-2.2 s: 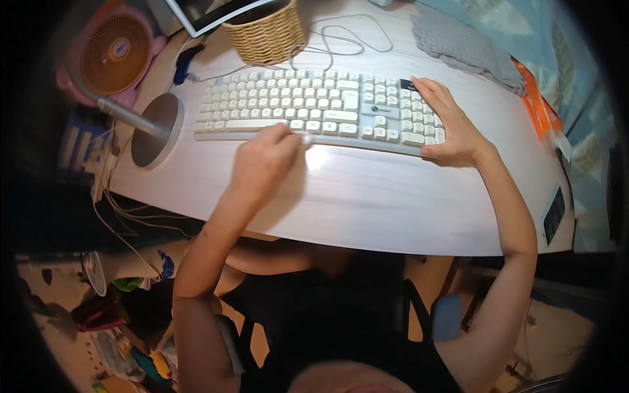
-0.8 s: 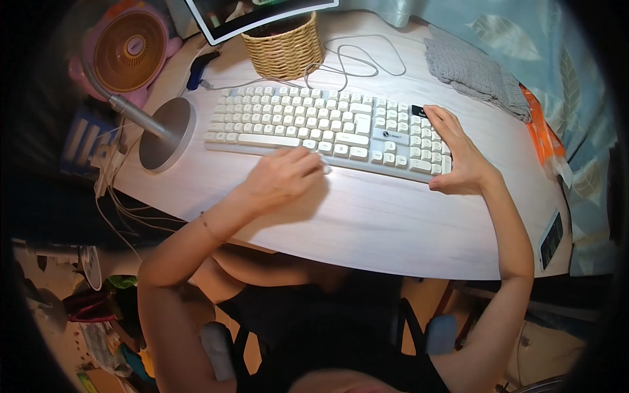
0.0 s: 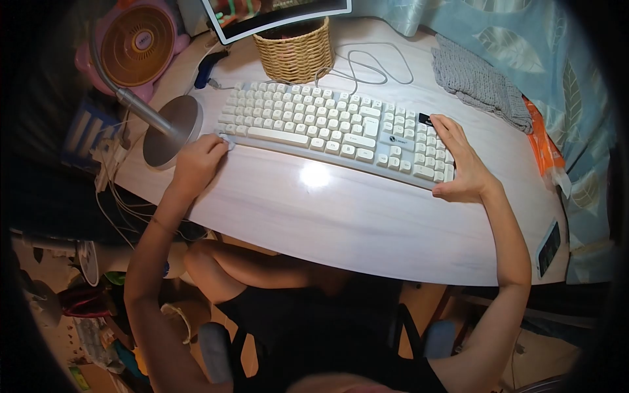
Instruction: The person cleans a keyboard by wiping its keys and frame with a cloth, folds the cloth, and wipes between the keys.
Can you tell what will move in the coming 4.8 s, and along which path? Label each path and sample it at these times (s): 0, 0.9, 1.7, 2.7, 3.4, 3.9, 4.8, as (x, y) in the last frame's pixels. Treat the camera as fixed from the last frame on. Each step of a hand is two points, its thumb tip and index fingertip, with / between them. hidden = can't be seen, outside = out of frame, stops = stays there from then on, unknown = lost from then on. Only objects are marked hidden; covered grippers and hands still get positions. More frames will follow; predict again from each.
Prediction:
white cleaning wipe: (228, 142) hidden (416, 193) (221, 140) (376, 173) (431, 190) (225, 134)
left hand: (222, 150)/(225, 145) (416, 201)/(406, 196) (399, 203)/(399, 196) (218, 142)/(218, 142) (364, 186)/(367, 181) (409, 204)/(406, 200) (219, 136)/(221, 134)
right hand: (439, 192)/(430, 117) (447, 168)/(435, 116) (447, 177)/(434, 117) (435, 196)/(431, 120) stops

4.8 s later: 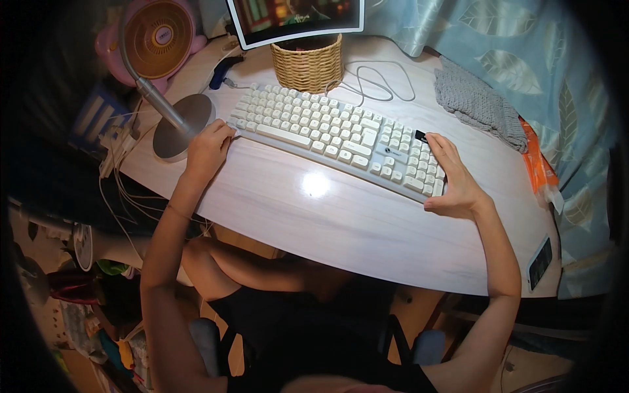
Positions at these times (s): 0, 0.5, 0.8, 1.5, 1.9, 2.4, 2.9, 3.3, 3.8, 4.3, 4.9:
white cleaning wipe: (235, 134) (324, 163) (399, 188) (381, 182) (276, 147) (260, 138) (370, 176) (409, 194) (408, 193) (408, 193) (411, 198)
left hand: (229, 135)/(231, 133) (318, 168)/(315, 166) (388, 196)/(387, 194) (372, 192)/(372, 189) (272, 149)/(275, 148) (252, 141)/(254, 137) (361, 183)/(360, 181) (397, 201)/(395, 198) stops
right hand: (428, 207)/(427, 135) (429, 206)/(427, 135) (427, 208)/(428, 136) (428, 207)/(428, 136) (429, 206)/(428, 135) (428, 205)/(427, 134) (428, 205)/(428, 135) (429, 202)/(428, 135) (405, 129)/(397, 121) (415, 126)/(406, 131) (419, 205)/(420, 134)

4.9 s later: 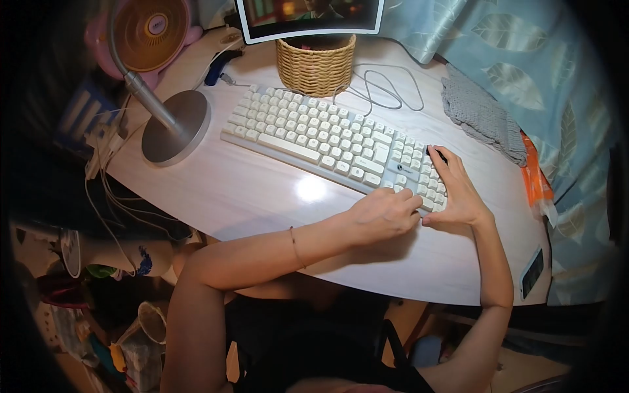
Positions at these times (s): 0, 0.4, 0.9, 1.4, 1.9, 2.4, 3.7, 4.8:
white cleaning wipe: (421, 215) (411, 208) (310, 172) (237, 143) (318, 166) (423, 213) (235, 140) hidden
left hand: (405, 220)/(402, 218) (398, 215)/(393, 213) (303, 176)/(301, 176) (233, 146)/(233, 144) (306, 173)/(304, 174) (404, 213)/(399, 210) (230, 140)/(229, 139) (422, 216)/(418, 214)

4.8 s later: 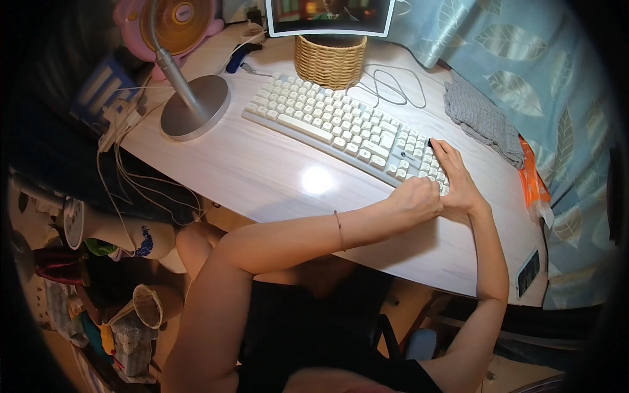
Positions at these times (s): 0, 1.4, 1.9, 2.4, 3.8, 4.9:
white cleaning wipe: hidden (306, 141) (423, 197) (373, 99) (394, 118) (389, 125)
left hand: (422, 201)/(418, 200) (304, 142)/(300, 140) (403, 196)/(404, 194) (372, 90)/(379, 86) (384, 109)/(388, 103) (390, 118)/(388, 115)
right hand: (430, 196)/(432, 139) (431, 201)/(431, 140) (430, 201)/(432, 141) (428, 202)/(432, 139) (405, 109)/(406, 108) (405, 123)/(394, 134)

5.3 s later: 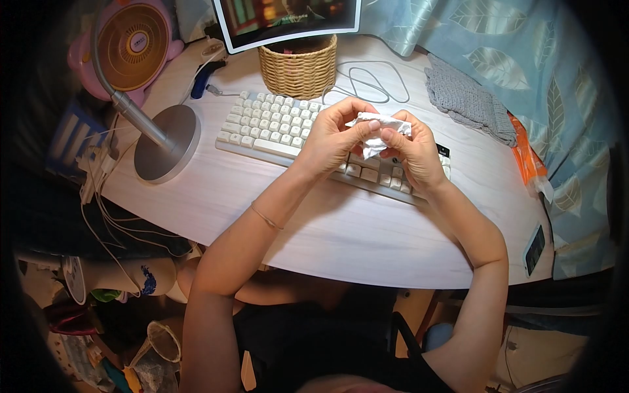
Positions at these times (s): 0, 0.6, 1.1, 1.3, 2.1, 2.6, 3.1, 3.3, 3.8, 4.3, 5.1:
white cleaning wipe: (379, 131) (389, 118) (385, 120) (383, 129) (386, 157) (376, 173) (345, 167) (318, 165) (311, 168) (314, 176) (272, 157)
left hand: (378, 122)/(374, 118) (373, 114)/(370, 119) (370, 114)/(368, 106) (372, 121)/(373, 115) (382, 157)/(384, 149) (368, 164)/(369, 163) (342, 191)/(343, 187) (318, 177)/(323, 172) (301, 177)/(306, 171) (309, 181)/(312, 176) (270, 163)/(271, 161)
right hand: (380, 128)/(383, 125) (399, 118)/(391, 115) (400, 119)/(400, 121) (391, 123)/(391, 122) (421, 158)/(418, 127) (410, 198)/(408, 134) stops

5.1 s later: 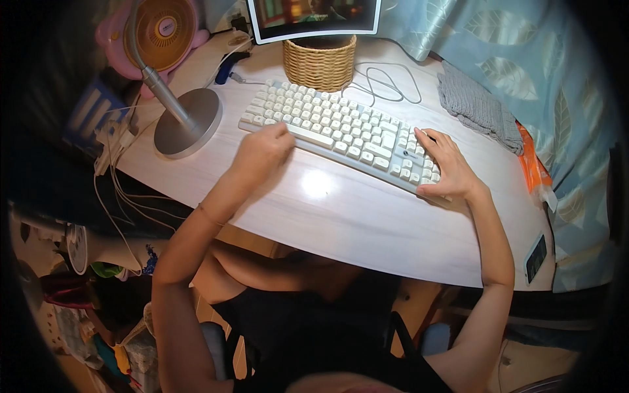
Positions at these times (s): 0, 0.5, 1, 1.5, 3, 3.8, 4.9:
white cleaning wipe: (290, 140) (332, 150) (337, 157) (281, 137) (381, 177) (281, 144) (395, 179)
left hand: (288, 146)/(289, 144) (325, 166)/(332, 162) (333, 169)/(338, 164) (283, 137)/(280, 135) (366, 195)/(381, 184) (277, 151)/(283, 140) (379, 188)/(387, 183)

